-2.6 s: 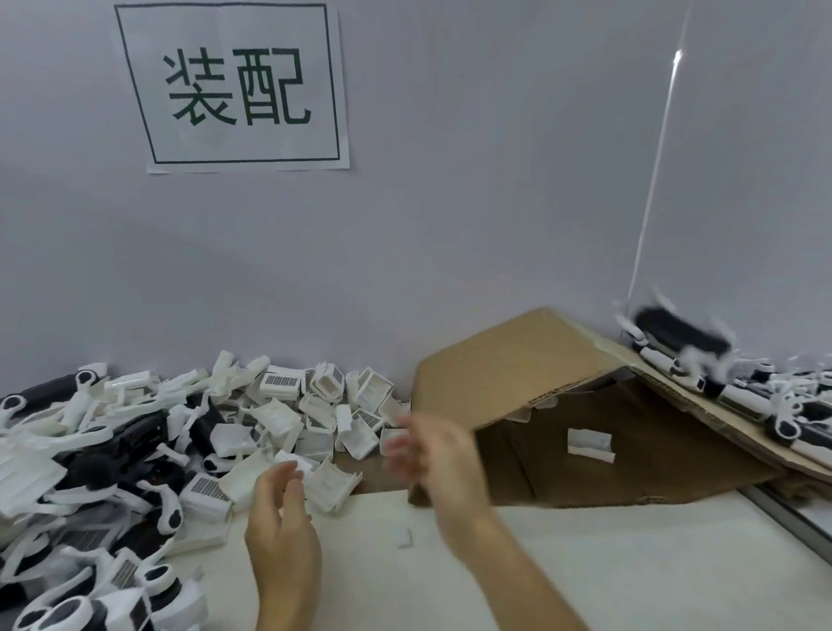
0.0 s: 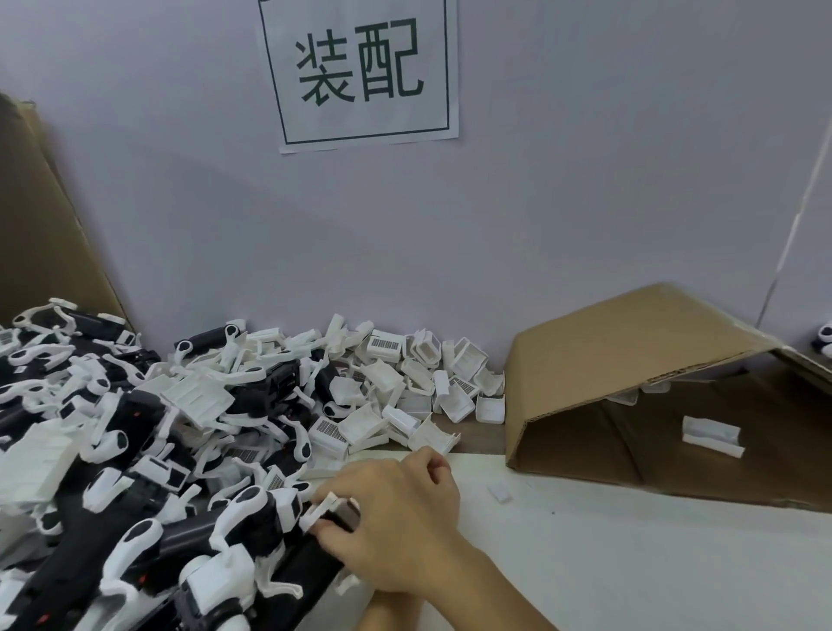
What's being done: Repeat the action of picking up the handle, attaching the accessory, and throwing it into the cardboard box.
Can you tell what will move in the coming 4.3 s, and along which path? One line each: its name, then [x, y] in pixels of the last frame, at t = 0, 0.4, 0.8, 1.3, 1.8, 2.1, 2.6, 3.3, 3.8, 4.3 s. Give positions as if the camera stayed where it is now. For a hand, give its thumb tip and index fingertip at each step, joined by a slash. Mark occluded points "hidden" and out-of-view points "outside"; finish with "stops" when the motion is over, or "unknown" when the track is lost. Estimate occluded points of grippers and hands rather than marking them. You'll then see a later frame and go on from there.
black and white plastic handle with legs: [312, 553] [428, 445] [456, 451] [453, 446] [442, 426] [468, 421] [457, 437] [467, 438] [469, 451] [474, 461]
right hand: [311, 518]/[319, 506] [454, 403]/[446, 401] [494, 446]/[486, 436] [510, 463]/[495, 415] [434, 482]/[466, 420] [463, 467]/[482, 430] [439, 492]/[461, 427] [450, 485]/[456, 444] [459, 472]/[493, 407] [462, 463]/[488, 435]

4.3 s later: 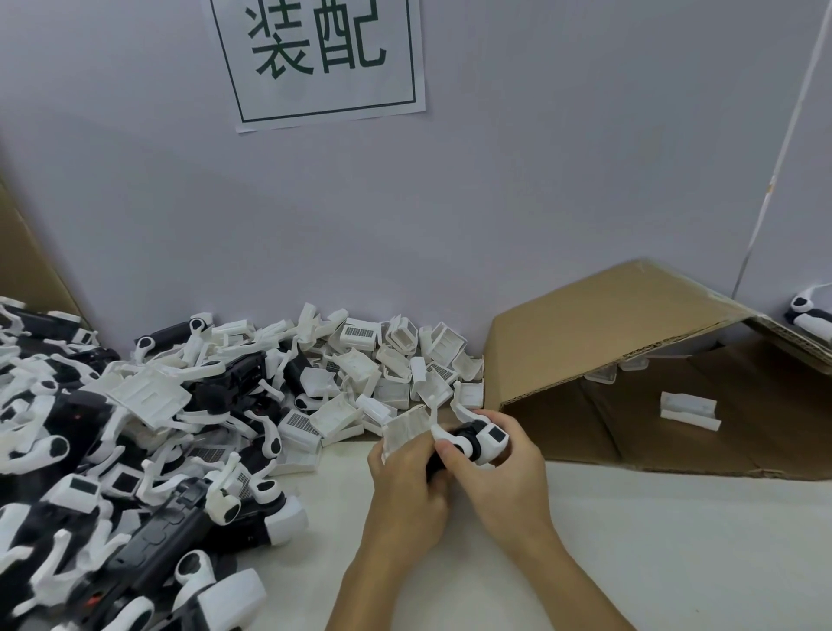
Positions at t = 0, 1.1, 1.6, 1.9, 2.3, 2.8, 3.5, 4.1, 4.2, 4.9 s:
black and white plastic handle with legs: [449, 448] [436, 428] [374, 432] [402, 425] [423, 427] [425, 425] [426, 425] [426, 424] [426, 423] [404, 425]
left hand: [436, 468]/[467, 452] [431, 442]/[443, 428] [358, 413]/[389, 410] [392, 408]/[417, 408] [406, 420]/[423, 406] [409, 422]/[425, 405] [410, 423]/[426, 405] [409, 421]/[426, 405] [407, 422]/[423, 403] [405, 399]/[425, 417]
right hand: [436, 450]/[463, 419] [433, 443]/[464, 398] [457, 450]/[436, 436] [448, 444]/[430, 430] [442, 458]/[429, 431] [444, 472]/[424, 435] [435, 458]/[426, 433] [439, 461]/[427, 433] [438, 461]/[427, 433] [434, 472]/[416, 417]

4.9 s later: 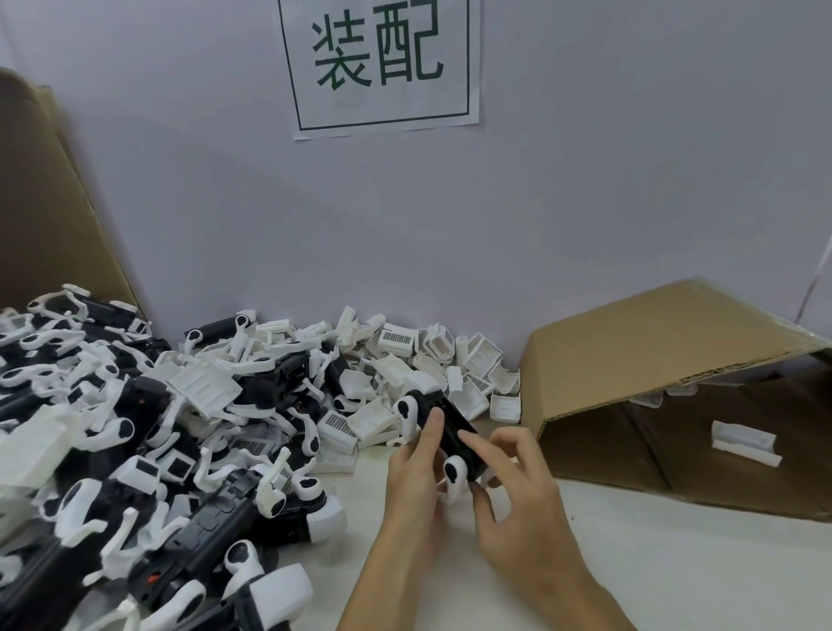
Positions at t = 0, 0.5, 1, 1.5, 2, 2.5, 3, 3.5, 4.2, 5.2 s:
black and white plastic handle with legs: [446, 435] [406, 427] [374, 428] [392, 427] [413, 431] [414, 430] [444, 430] [469, 441] [474, 441] [478, 439]
white plastic cover with printed grid: hidden hidden [445, 430] [490, 448] [482, 473] [496, 491] [514, 435] [500, 436] [496, 440] [491, 444]
left hand: [449, 408]/[466, 428] [399, 412]/[415, 418] [368, 416]/[393, 430] [387, 415]/[409, 432] [410, 418]/[431, 438] [410, 417]/[430, 431] [452, 428]/[452, 418] [473, 431]/[482, 432] [463, 433]/[488, 432] [465, 431]/[492, 421]
right hand: [473, 485]/[460, 427] [503, 469]/[486, 426] [416, 459]/[429, 400] [498, 430]/[483, 423] [493, 455]/[482, 468] [472, 482]/[479, 467] [502, 442]/[512, 428] [488, 440]/[506, 422] [488, 442]/[502, 420] [474, 444]/[492, 424]

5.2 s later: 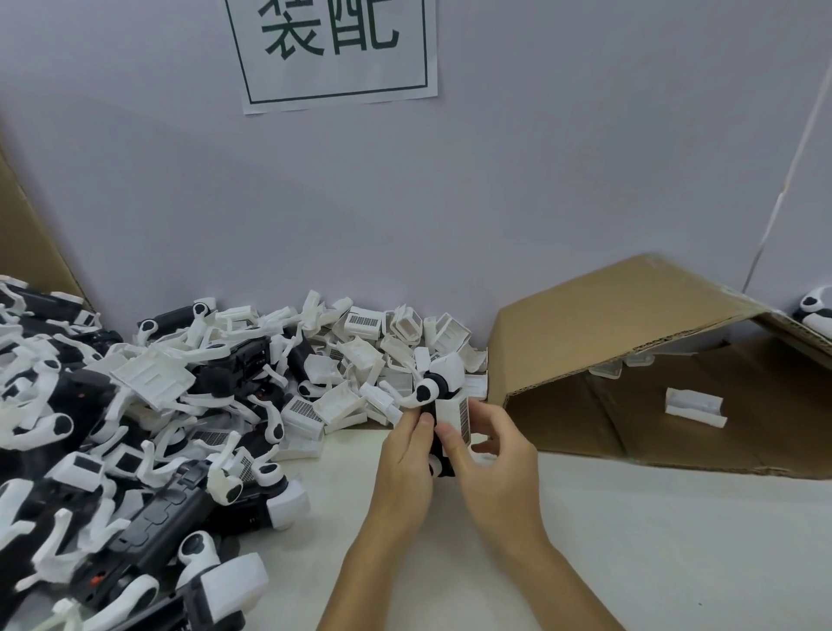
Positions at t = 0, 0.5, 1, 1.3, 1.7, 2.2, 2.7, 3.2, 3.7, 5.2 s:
black and white plastic handle with legs: [441, 416] [435, 418] [452, 431] [458, 432] [451, 422] [457, 413] [459, 414] [475, 420] [444, 407] [439, 406]
white plastic cover with printed grid: [454, 420] [436, 421] [452, 438] [458, 438] [451, 426] [457, 417] [459, 414] [477, 425] [449, 408] [440, 401]
left hand: [429, 409]/[455, 397] [440, 404]/[450, 393] [442, 406]/[469, 416] [443, 404]/[471, 429] [440, 409]/[465, 417] [452, 419]/[465, 402] [459, 426]/[466, 401] [460, 424]/[478, 407] [436, 418]/[441, 404] [379, 393]/[381, 379]
right hand: [437, 421]/[454, 401] [459, 416]/[442, 403] [461, 403]/[438, 407] [469, 401]/[444, 415] [460, 411]/[438, 417] [467, 408]/[445, 404] [466, 412]/[445, 405] [479, 397]/[456, 397] [458, 409]/[463, 395] [459, 420]/[462, 391]

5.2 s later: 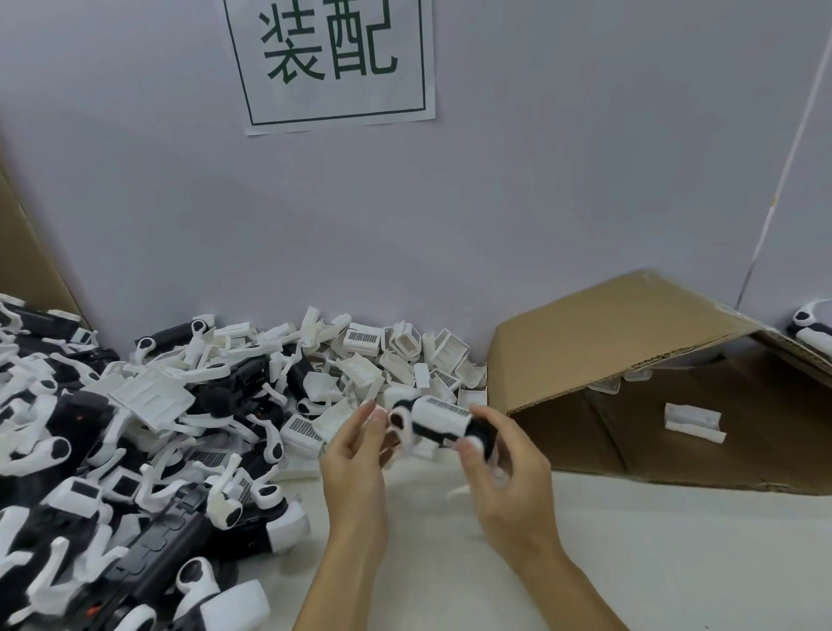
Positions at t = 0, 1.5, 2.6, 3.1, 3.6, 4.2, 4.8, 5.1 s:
black and white plastic handle with legs: [439, 424] outside hidden hidden hidden hidden hidden hidden
white plastic cover with printed grid: [441, 419] outside hidden hidden hidden hidden hidden hidden
black and white plastic handle with legs: [235, 384] [235, 384] [235, 384] [240, 378] [297, 343] [436, 438] [459, 421] [483, 426]
left hand: [379, 412]/[381, 397] [394, 459]/[409, 449] [370, 355]/[363, 321] [228, 391]/[238, 387] [328, 362]/[301, 354] [458, 422]/[454, 436] [469, 421]/[472, 415] [493, 427]/[495, 412]
right hand: [460, 439]/[463, 410] [478, 480]/[453, 467] [492, 475]/[465, 474] [491, 475]/[463, 473] [491, 475]/[462, 470] [498, 480]/[469, 442] [447, 474]/[469, 416] [458, 469]/[470, 436]

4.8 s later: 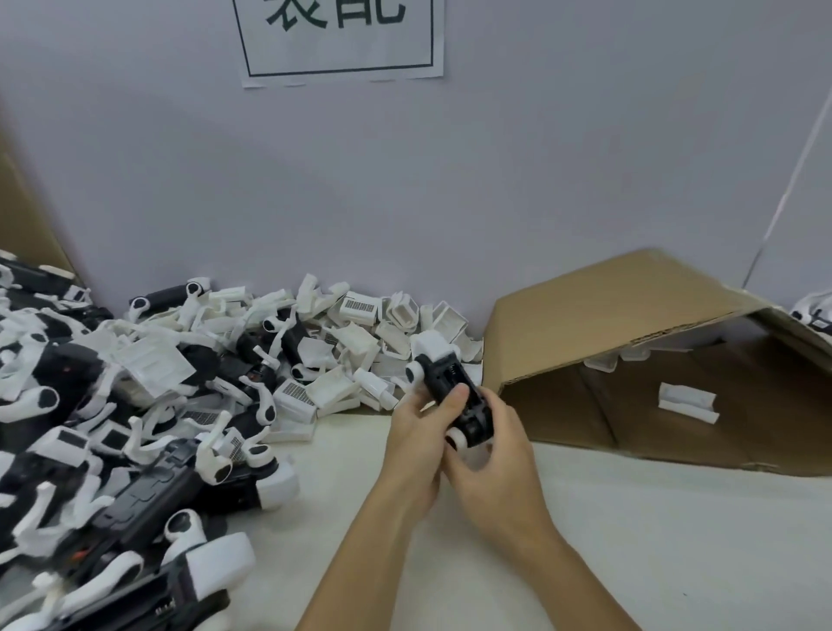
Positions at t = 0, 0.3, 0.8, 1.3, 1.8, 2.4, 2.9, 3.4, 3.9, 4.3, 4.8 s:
black and white plastic handle with legs: [452, 390] [477, 395] [470, 394] [470, 406] [475, 424] [477, 422] [383, 388] [426, 390] [449, 397] stops
left hand: [463, 391]/[466, 385] [487, 397]/[489, 382] [478, 400]/[480, 382] [459, 427]/[495, 407] [453, 440]/[489, 416] [452, 441]/[484, 427] [371, 383]/[397, 375] [405, 377]/[438, 385] [446, 389]/[460, 382] [442, 388]/[458, 382] [444, 394]/[452, 380]
right hand: [438, 441]/[463, 386] [449, 437]/[462, 405] [442, 439]/[448, 398] [458, 429]/[484, 376] [459, 419]/[482, 394] [459, 415]/[487, 388] [481, 418]/[473, 397] [467, 436]/[446, 414] [457, 433]/[449, 415] [454, 437]/[445, 413] [459, 428]/[450, 401]

